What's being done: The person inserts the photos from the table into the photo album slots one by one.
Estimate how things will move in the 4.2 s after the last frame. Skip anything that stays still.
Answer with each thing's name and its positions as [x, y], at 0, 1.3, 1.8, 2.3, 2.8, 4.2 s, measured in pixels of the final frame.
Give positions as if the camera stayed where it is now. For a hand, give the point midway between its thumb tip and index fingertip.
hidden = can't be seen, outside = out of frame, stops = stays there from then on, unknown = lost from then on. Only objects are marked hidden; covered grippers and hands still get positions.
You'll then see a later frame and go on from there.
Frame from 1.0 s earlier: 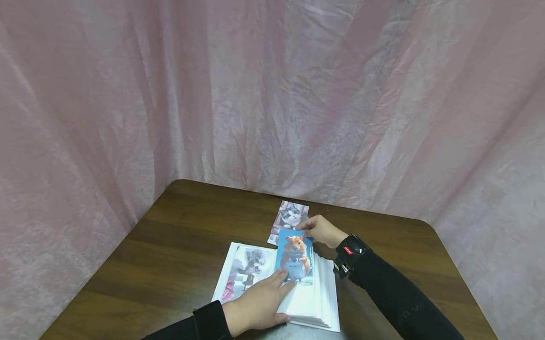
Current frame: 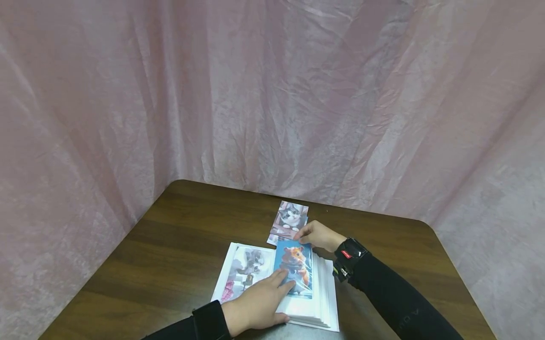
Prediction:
blue photo of orange animal: [294, 269] [293, 276] [293, 281] [293, 281] [294, 278] hidden
right hand: [295, 241] [288, 247] [288, 251] [288, 249] [290, 242] unknown

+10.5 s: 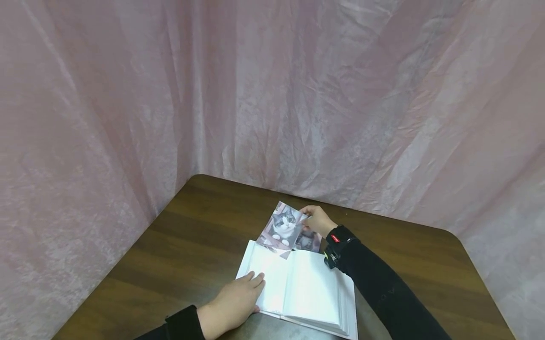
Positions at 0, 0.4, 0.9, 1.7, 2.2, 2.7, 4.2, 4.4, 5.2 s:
pink photo of gray-and-white cat: [282, 230] [282, 227] [280, 231] [271, 252] [271, 255] [271, 255] [268, 276] stops
right hand: [298, 218] [298, 213] [293, 216] [283, 236] [281, 235] [272, 230] [272, 245] [272, 246] [298, 222]

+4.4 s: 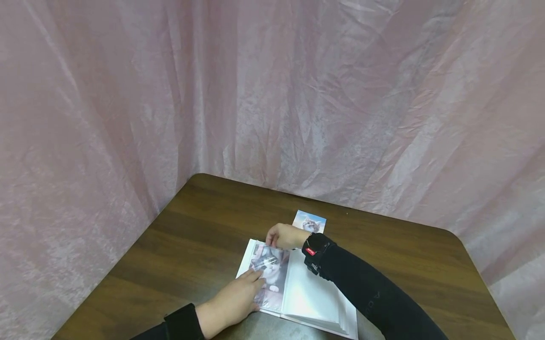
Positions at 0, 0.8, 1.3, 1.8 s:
right hand: [273, 245] [299, 221] [308, 218] unknown

